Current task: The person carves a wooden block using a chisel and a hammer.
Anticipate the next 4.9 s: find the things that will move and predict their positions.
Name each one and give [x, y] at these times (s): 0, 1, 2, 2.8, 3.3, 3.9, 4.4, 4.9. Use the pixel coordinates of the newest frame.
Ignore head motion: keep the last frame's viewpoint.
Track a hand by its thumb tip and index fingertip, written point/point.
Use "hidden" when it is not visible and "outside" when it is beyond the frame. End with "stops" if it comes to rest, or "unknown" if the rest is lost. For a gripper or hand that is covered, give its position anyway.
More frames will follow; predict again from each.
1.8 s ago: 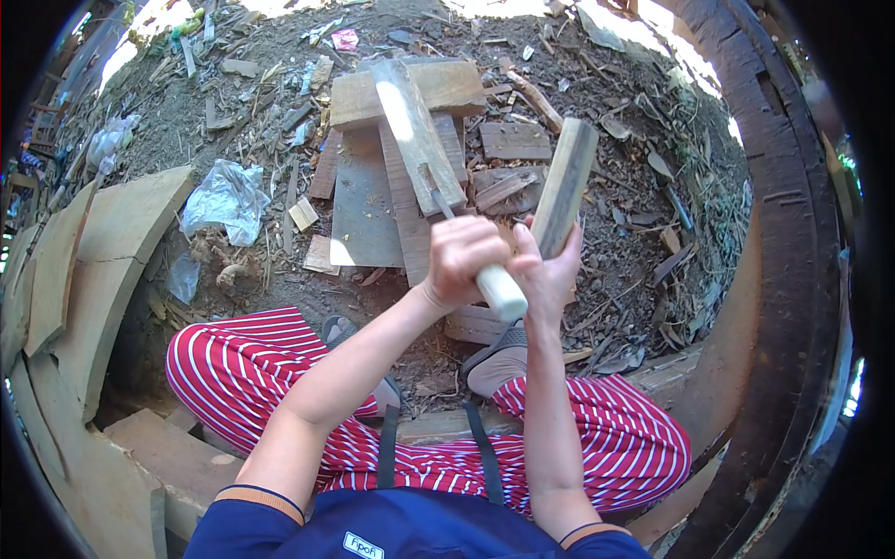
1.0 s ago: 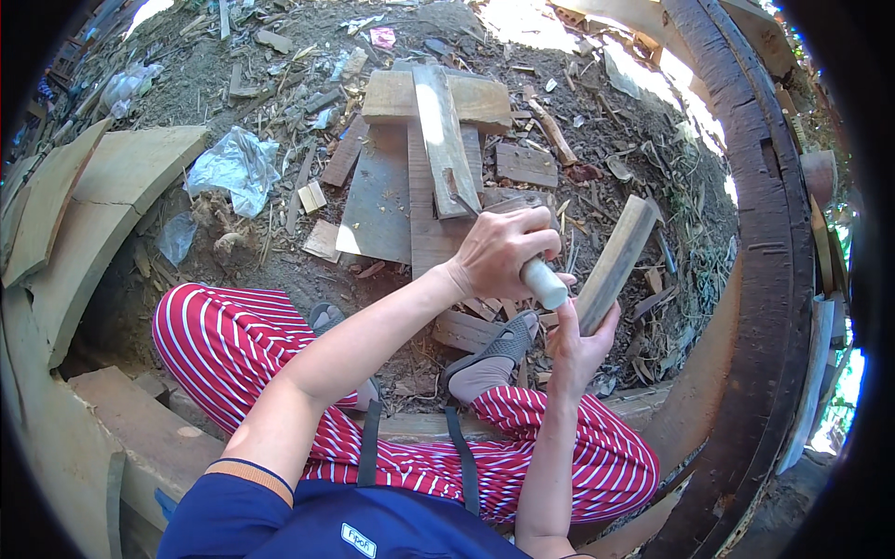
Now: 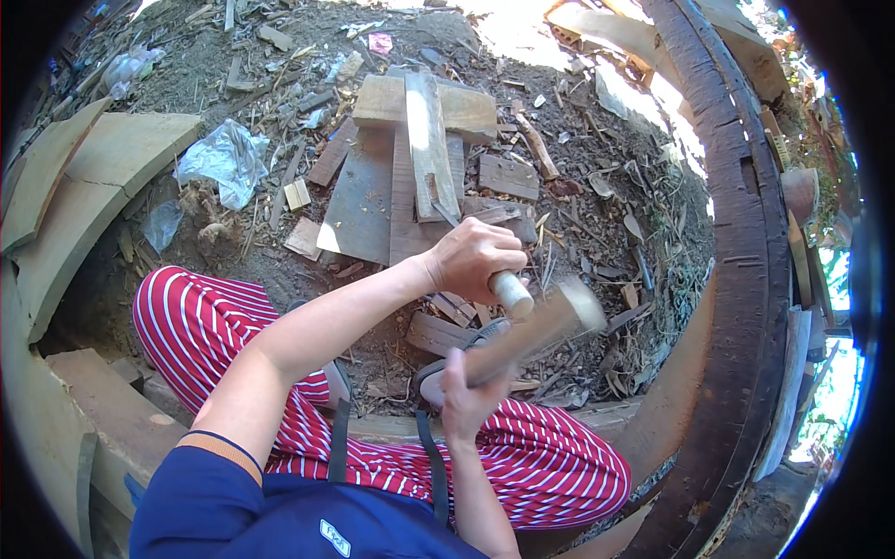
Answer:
chisel with pale handle: [489, 268] [477, 264] [414, 101] [425, 102] [443, 113] [425, 111] [375, 107] [416, 114]
wooden stick used as mallet: [529, 335] [555, 353] [544, 275] [520, 220] [456, 24] outside [492, 133] [527, 191]
left hand: [518, 280]/[506, 270] [513, 273]/[494, 270] [433, 34]/[416, 52] [413, 24]/[435, 65] [478, 73]/[468, 84] [456, 71]/[445, 86] [370, 50]/[360, 71] [439, 54]/[418, 79]
right hand: [466, 364]/[500, 357] [481, 350]/[511, 345] [491, 294]/[515, 290] [488, 260]/[517, 240] [498, 38]/[498, 6] [447, 26]/[458, 14] [479, 172]/[508, 143] [507, 227]/[535, 207]

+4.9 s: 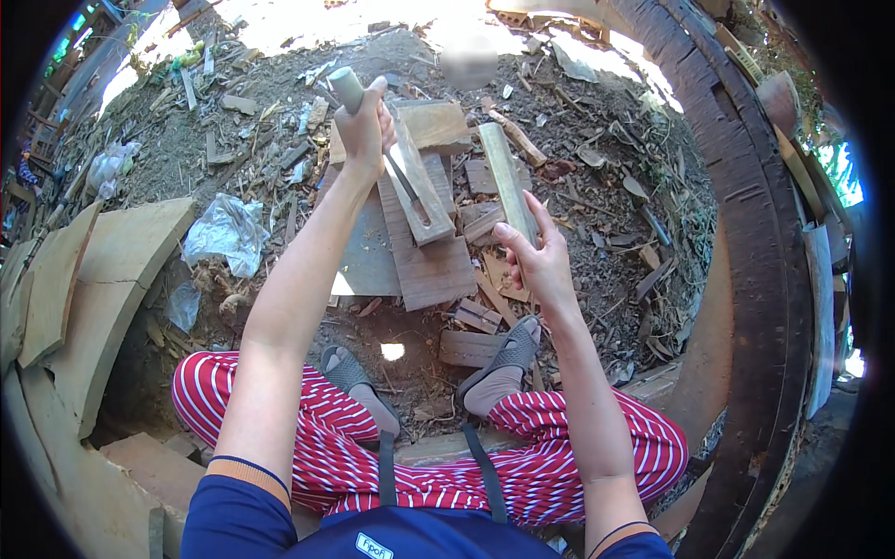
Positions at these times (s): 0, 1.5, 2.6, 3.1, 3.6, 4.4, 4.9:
chisel with pale handle: [380, 147] [407, 138] [367, 143] [368, 136] [369, 138] [370, 134] [378, 148]
wooden stick used as mallet: [509, 189] [394, 50] [472, 153] [471, 142] [469, 133] [405, 16] [330, 69]
left hand: [383, 82]/[371, 112] [424, 84]/[414, 102] [366, 89]/[358, 113] [367, 79]/[360, 103] [368, 79]/[360, 103] [378, 80]/[364, 106] [380, 90]/[370, 115]
right hand: [498, 230]/[523, 200] [408, 64]/[405, 18] [474, 192]/[492, 150] [473, 179]/[492, 138] [470, 170]/[491, 130] [368, 20]/outside [344, 68]/[358, 37]

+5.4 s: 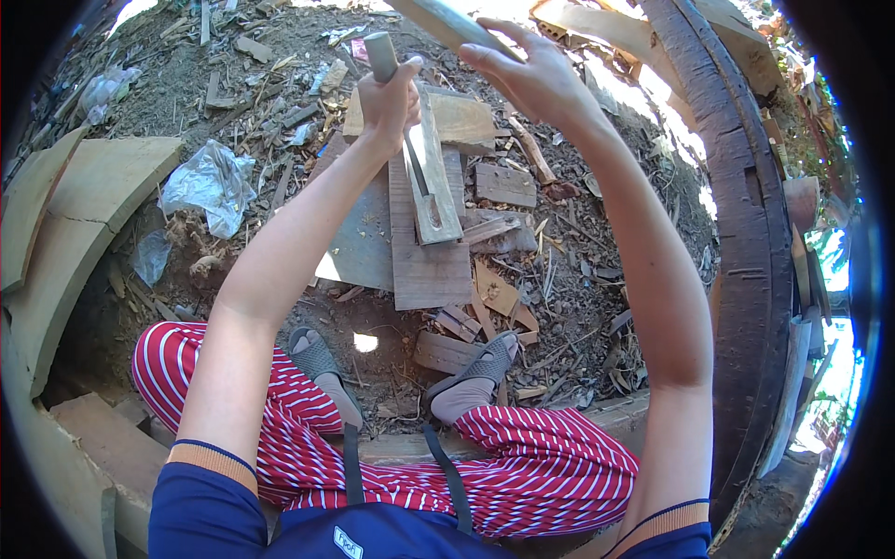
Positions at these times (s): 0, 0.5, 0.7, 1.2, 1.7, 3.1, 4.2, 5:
chisel with pale handle: [401, 123] [399, 123] [405, 121] [408, 123] [393, 139] [415, 127] [391, 126] [431, 135]
wooden stick used as mallet: [459, 28] [455, 21] [452, 16] [437, 20] [424, 23] hidden [522, 177] [548, 95]
left hand: [420, 61]/[399, 89] [420, 61]/[401, 90] [423, 60]/[405, 89] [435, 65]/[421, 87] [403, 80]/[387, 101] [441, 69]/[426, 87] [399, 63]/[388, 82] [461, 84]/[444, 102]
right hand: [460, 54]/[483, 23] [461, 36]/[483, 9] [449, 25]/outside outside [431, 62]/[448, 25] [462, 25]/outside [523, 204]/[537, 178] [545, 114]/[548, 87]

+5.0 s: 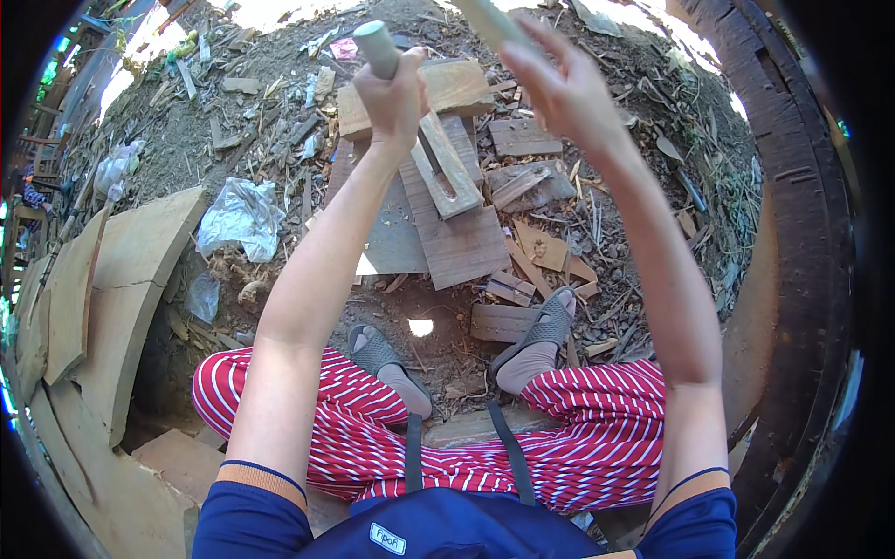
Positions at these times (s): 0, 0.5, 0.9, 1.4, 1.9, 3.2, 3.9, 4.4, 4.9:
chisel with pale handle: [407, 112] [399, 109] [403, 101] [393, 119] [365, 92] [371, 112] [372, 109] [379, 113] [384, 110]
wooden stick used as mallet: [501, 31] outside [373, 2] [377, 5] [491, 50] hidden [514, 118] [505, 114] [501, 108]
left hand: [417, 53]/[407, 76] [416, 49]/[403, 71] [413, 45]/[399, 64] [400, 70]/[393, 80] [342, 44]/[349, 50] [354, 50]/[335, 61] [352, 37]/[334, 51] [358, 41]/[332, 55] [363, 28]/[330, 34]
right hand: [501, 50]/[502, 23] [398, 12]/outside outside [386, 46]/[392, 29] [509, 71]/[519, 52] unknown

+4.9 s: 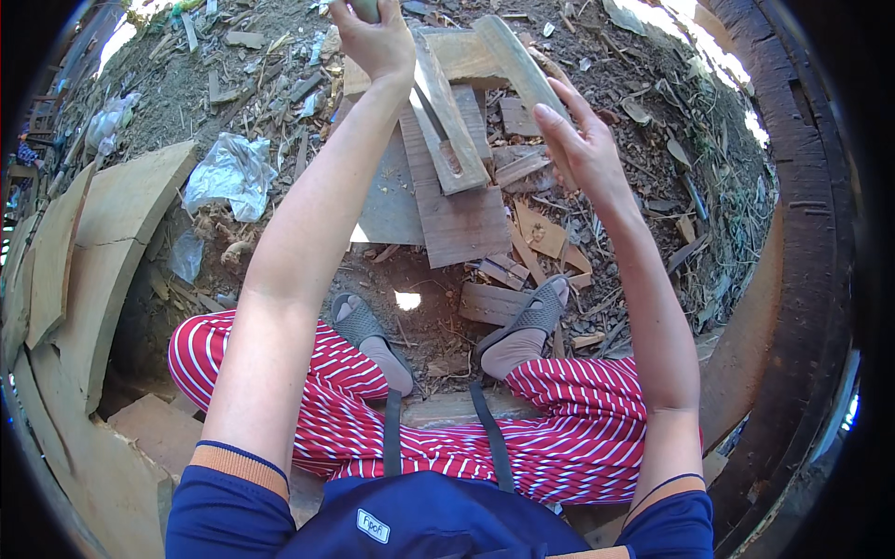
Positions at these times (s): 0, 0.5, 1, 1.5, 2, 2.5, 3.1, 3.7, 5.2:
chisel with pale handle: [400, 70] [409, 77] [414, 80] [416, 68] [410, 69] [408, 66] [410, 67] [389, 58] [364, 65]
wooden stick used as mallet: [527, 84] [532, 80] [529, 76] hidden hidden hidden hidden outside outside
left hand: outside outside outside outside outside outside outside outside outside/[336, 2]
right hand: [541, 106]/[551, 88] [543, 105]/[552, 85] [545, 102]/[556, 81] outside outside outside outside outside outside

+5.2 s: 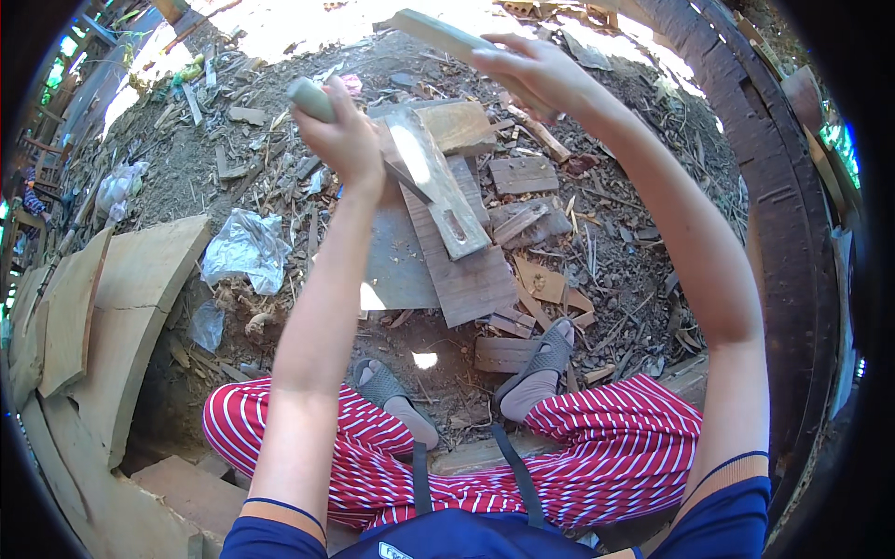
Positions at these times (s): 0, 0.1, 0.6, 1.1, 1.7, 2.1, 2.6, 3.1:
chisel with pale handle: [366, 150] [357, 136] [402, 151] [414, 135] [386, 177] [358, 173] [487, 164] hidden
wooden stick used as mallet: [459, 45] [485, 72] [511, 108] [504, 41] [441, 77] [536, 220] [552, 273] [563, 292]
left hand: [346, 81]/[336, 90] [338, 66]/[329, 80] [397, 82]/[376, 91] [419, 75]/[389, 80] [351, 121]/[330, 130] [351, 127]/[342, 138] [485, 138]/[467, 130] [432, 174]/[414, 134]
right hand: [472, 60]/[476, 43] [501, 88]/[501, 64] [526, 131]/[527, 105] [452, 3]/outside [463, 106]/[465, 73] [523, 232]/[534, 218] [529, 244]/[519, 238] [678, 224]/[705, 171]

